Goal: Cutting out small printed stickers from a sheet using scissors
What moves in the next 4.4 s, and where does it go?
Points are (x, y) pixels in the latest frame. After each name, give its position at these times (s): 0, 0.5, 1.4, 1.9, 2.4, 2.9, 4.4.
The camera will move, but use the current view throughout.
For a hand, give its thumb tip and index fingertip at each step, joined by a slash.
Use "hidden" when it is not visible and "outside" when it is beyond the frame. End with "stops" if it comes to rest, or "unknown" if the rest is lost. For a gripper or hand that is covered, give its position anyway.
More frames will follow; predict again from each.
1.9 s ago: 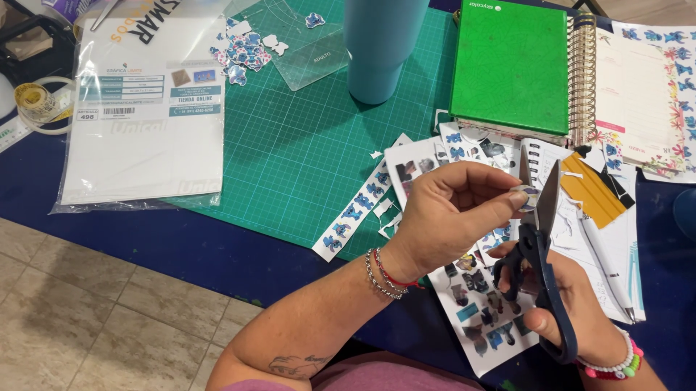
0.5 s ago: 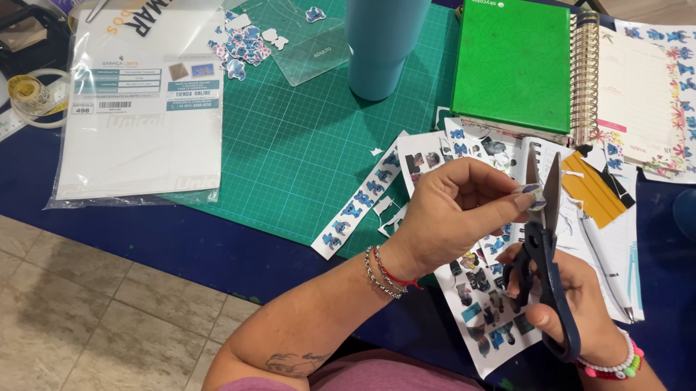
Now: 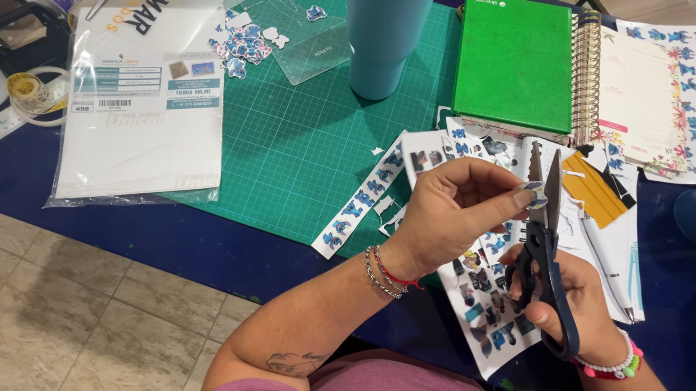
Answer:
small blue cartoon sticker: (535, 194) (535, 200) (533, 195) (524, 183) (525, 189) (527, 194) (533, 199)
left hand: (526, 200)/(517, 188) (526, 203)/(523, 190) (522, 194)/(523, 179) (523, 197)/(525, 168) (517, 191)/(526, 168) (522, 198)/(517, 179) (526, 200)/(529, 185)
right hand: (535, 311)/(526, 281) (536, 313)/(518, 273) (539, 312)/(531, 282) (534, 310)/(523, 291) (540, 314)/(516, 273) (539, 317)/(508, 281) (536, 313)/(510, 269)

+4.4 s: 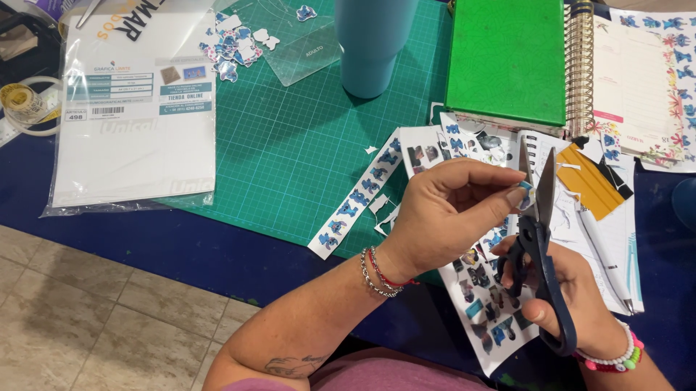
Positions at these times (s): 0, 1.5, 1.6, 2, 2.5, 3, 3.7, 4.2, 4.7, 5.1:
dark blue-handled scissors: (535, 237) (541, 235) (540, 236) (542, 202) (538, 203) (679, 202) (683, 204) (643, 210) (549, 250) (540, 255)
small blue cartoon sticker: (524, 194) (517, 183) (515, 182) (396, 118) (234, 18) hidden hidden hidden hidden hidden
paper strip of blue cartoon stickers: (456, 141) (456, 141) (456, 141) (456, 141) (456, 141) (456, 141) (598, 274) (627, 234) (598, 190) (558, 210)
left hand: (518, 196)/(520, 181) (508, 184)/(504, 171) (508, 183)/(502, 169) (389, 116)/(385, 102) (235, 15)/(236, 9) (448, 210)/(431, 194) (504, 253)/(494, 210) (521, 206)/(534, 192) (518, 204)/(543, 166) (511, 227)/(536, 190)
right hand: (532, 309)/(506, 264) (543, 305)/(518, 276) (543, 305)/(509, 263) (520, 258)/(506, 222) (519, 258)/(510, 219) (625, 231)/(603, 236) (632, 237)/(626, 213) (612, 249)/(590, 254) (578, 319)/(526, 276) (566, 315)/(516, 276)

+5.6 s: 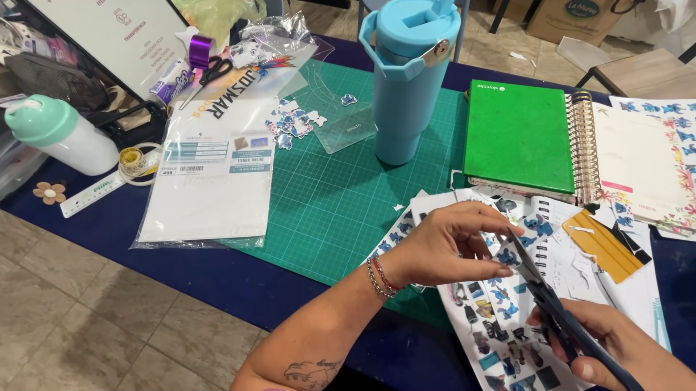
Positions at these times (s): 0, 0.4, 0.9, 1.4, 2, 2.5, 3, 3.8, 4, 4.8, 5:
dark blue-handled scissors: (547, 300) (550, 303) (551, 311) (577, 301) (574, 289) (553, 294) (548, 289) stops
small blue cartoon sticker: hidden hidden hidden (474, 265) (536, 216) (537, 243) stops
paper strip of blue cartoon stickers: (519, 243) (516, 245) (511, 257) (494, 287) stops
left hand: (506, 276)/(520, 235) (504, 282)/(518, 235) (496, 288)/(519, 246) (471, 280)/(494, 257) (533, 220)/(536, 208) (531, 246)/(528, 235) (529, 249)/(522, 243) stops
right hand: (569, 355)/(528, 326) (573, 358)/(535, 334) (575, 363)/(549, 348) (605, 365)/(572, 342) (581, 367)/(530, 294) (552, 354)/(516, 293) (546, 350)/(513, 293) (549, 348)/(518, 298) (551, 348)/(517, 303) (545, 345)/(523, 316) (545, 345)/(523, 320)

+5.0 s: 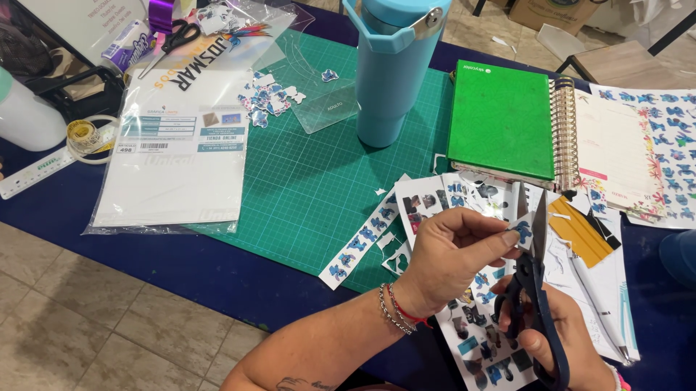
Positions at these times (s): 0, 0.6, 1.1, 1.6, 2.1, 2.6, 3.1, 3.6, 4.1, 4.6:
small blue cartoon sticker: (522, 230) (512, 226) (521, 237) (512, 226) (508, 221) (505, 217) (510, 225) (513, 232) (517, 231) (519, 230)
left hand: (515, 238)/(507, 230) (504, 227)/(503, 215) (510, 237)/(510, 226) (500, 226)/(508, 214) (499, 224)/(499, 212) (494, 218)/(497, 207) (501, 225)/(498, 209) (505, 230)/(500, 215) stops
right hand: (527, 333)/(504, 306) (527, 332)/(502, 300) (532, 336)/(502, 292) (529, 334)/(504, 304) (529, 335)/(502, 296) (528, 334)/(504, 305) (532, 336)/(499, 299) (531, 337)/(497, 290) (530, 335)/(501, 295) (527, 332)/(513, 303)

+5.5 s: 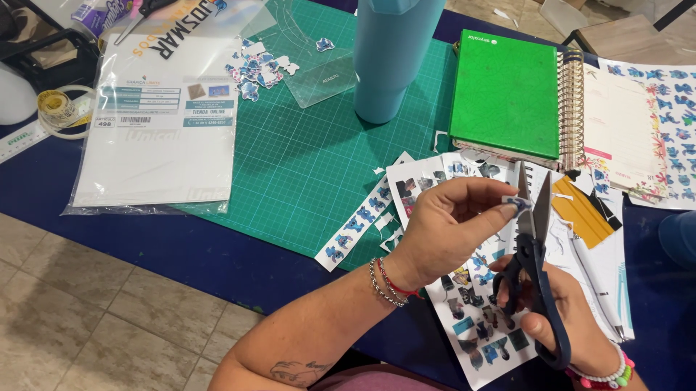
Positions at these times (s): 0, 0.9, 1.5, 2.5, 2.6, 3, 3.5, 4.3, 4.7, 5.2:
right hand: (528, 317)/(508, 292) (523, 322)/(501, 295) (522, 317)/(503, 293) (530, 320)/(504, 282) (530, 320)/(509, 292) (530, 318)/(509, 290) (533, 318)/(503, 279) (529, 316)/(508, 280) (529, 318)/(507, 293) (532, 319)/(501, 275)

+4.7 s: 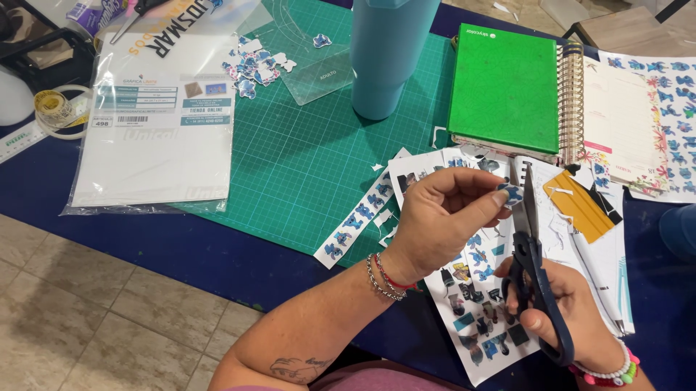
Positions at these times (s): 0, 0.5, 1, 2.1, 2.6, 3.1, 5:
dark blue-handled scissors: (529, 254) (532, 253) (528, 255) (526, 246) (565, 239) (616, 229) hidden
small blue cartoon sticker: (510, 194) (516, 201) (516, 205) (488, 175) (251, 56) hidden hidden
left hand: (502, 199)/(500, 186) (509, 205)/(509, 192) (509, 207)/(507, 197) (478, 182)/(480, 167) (246, 57)/(248, 49) (487, 218)/(473, 213) unknown
right hand: (529, 314)/(508, 289) (532, 316)/(501, 272) (530, 318)/(497, 271) (519, 297)/(501, 262) unknown

